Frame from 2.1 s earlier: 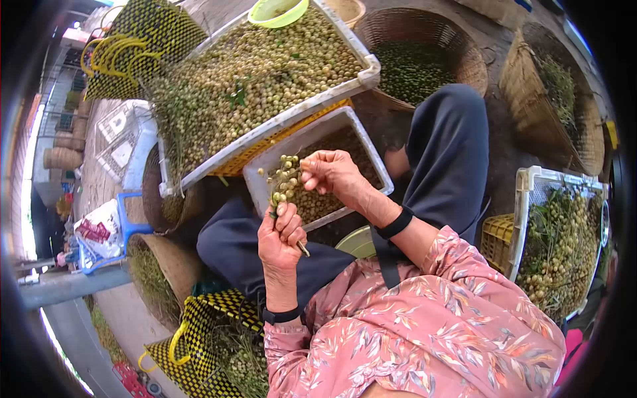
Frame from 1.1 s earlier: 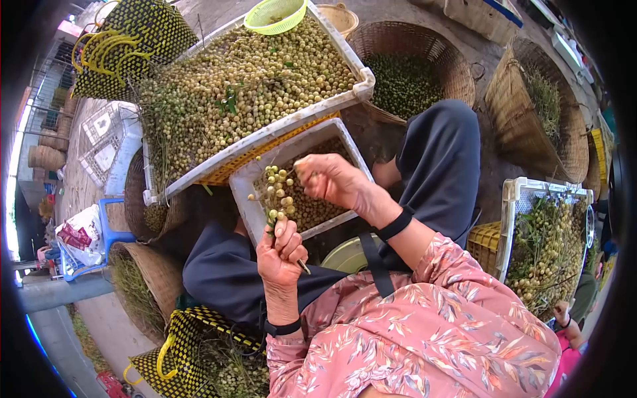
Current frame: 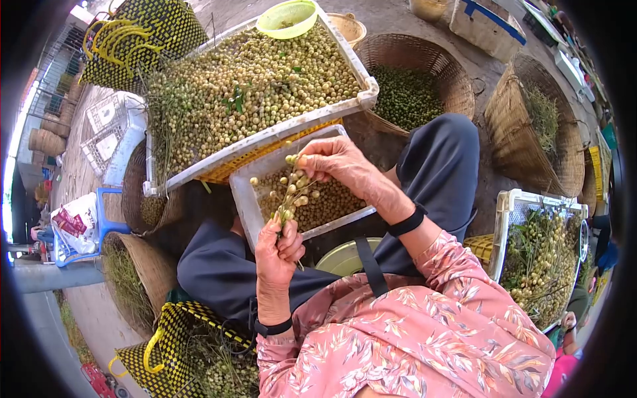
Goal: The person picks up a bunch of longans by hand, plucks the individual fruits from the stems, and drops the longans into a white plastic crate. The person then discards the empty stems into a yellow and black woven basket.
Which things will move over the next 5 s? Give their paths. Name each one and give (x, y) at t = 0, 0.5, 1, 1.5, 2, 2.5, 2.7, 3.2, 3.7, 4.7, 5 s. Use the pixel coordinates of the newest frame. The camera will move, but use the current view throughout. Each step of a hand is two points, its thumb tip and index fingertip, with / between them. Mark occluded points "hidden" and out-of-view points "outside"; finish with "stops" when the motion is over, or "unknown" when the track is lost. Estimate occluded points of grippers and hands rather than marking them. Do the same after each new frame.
large longan bunch: (293, 191) (282, 192) (285, 197) (289, 194) (296, 199) (300, 199) (296, 196) (299, 204) (285, 190) (285, 199) (282, 193)
left hand: (275, 218)/(282, 236) (280, 214)/(283, 223) (286, 208)/(281, 202) (291, 203)/(287, 197) (294, 203)/(290, 199) (292, 201)/(290, 197) (290, 203)/(288, 199) (290, 208)/(291, 206) (286, 202)/(289, 201) stops
right hand: (300, 161)/(301, 167) (376, 85)/(381, 87) (281, 199)/(285, 193) (287, 190)/(292, 188) (291, 194)/(294, 192) (307, 178)/(311, 173) (301, 181)/(304, 176) (305, 187)/(304, 185) (294, 195)/(295, 196) (292, 195)/(294, 193) (291, 196)/(291, 191)

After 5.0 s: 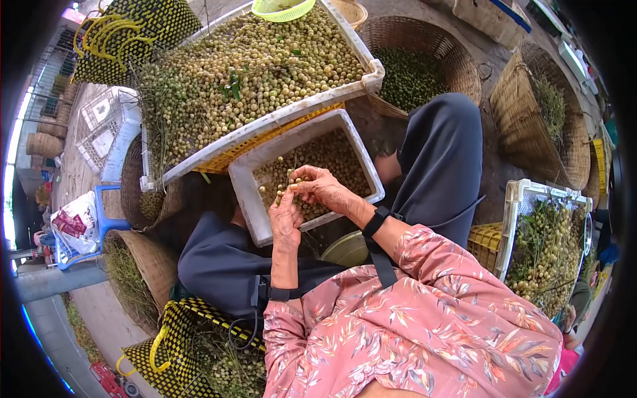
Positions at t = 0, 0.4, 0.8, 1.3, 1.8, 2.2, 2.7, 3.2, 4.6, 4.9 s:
large longan bunch: (284, 183) (288, 185) (289, 181) (292, 183) (297, 185) (291, 188) (296, 194) (298, 204) (159, 251) hidden
left hand: (290, 190)/(290, 196) (294, 189)/(297, 191) (288, 188)/(298, 189) (291, 191)/(306, 192) (291, 191)/(307, 195) (285, 191)/(300, 194) (302, 195)/(310, 204) (305, 206)/(308, 209) (156, 240)/(160, 230) (98, 283)/(93, 280)
right hand: (293, 186)/(294, 181) (309, 166)/(310, 169) (302, 159)/(298, 161) (317, 156)/(316, 158) (317, 145)/(315, 154) (298, 172)/(298, 181) (298, 186)/(301, 190) (301, 206)/(304, 202) (204, 179)/(206, 178) (217, 170)/(223, 174)

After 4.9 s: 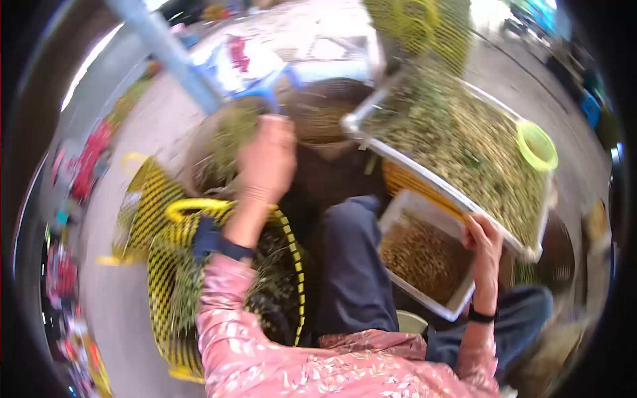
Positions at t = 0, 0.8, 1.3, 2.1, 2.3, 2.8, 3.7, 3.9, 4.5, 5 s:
small longan sprig: hidden (489, 172) (502, 172) (501, 193) (496, 193) (504, 208) (467, 252) (462, 259) hidden hidden
left hand: (286, 133)/(280, 123) (453, 167)/(449, 172) (476, 179)/(476, 181) (492, 202)/(494, 203) (485, 211)/(486, 212) (493, 220)/(491, 220) (463, 254)/(463, 264) (459, 256)/(458, 266) (459, 244)/(454, 255) (454, 239)/(446, 249)
right hand: (471, 219)/(463, 221) (500, 176)/(501, 176) (510, 176)/(511, 172) (521, 188)/(523, 190) (530, 188)/(531, 190) (515, 204)/(510, 207) (476, 254)/(474, 255) (478, 252)/(463, 255) (466, 233)/(463, 241) (475, 217)/(470, 229)

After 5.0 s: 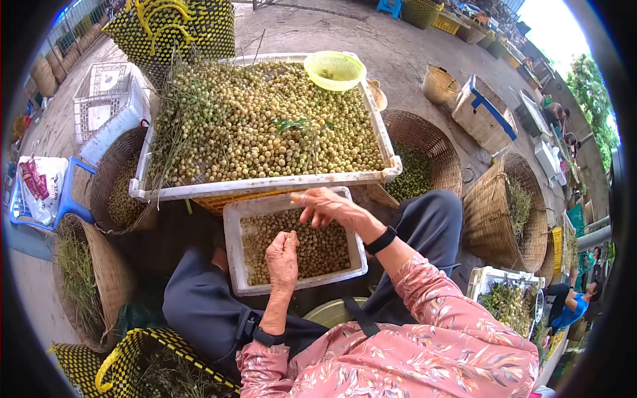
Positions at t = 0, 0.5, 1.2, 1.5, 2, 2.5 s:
longan bunch with green leaves: (301, 131) (301, 131) (306, 121) (314, 134) (302, 214) (316, 221)
left hand: (294, 233)/(295, 247) (292, 230)/(291, 241) (280, 227)/(289, 235) (278, 220)/(283, 220) (298, 230)/(306, 236) (314, 244)/(319, 244)
right hand: (297, 199)/(303, 210) (316, 163)/(331, 164) (320, 123)/(322, 126) (324, 145)/(328, 150) (318, 229)/(319, 232) (335, 231)/(336, 234)

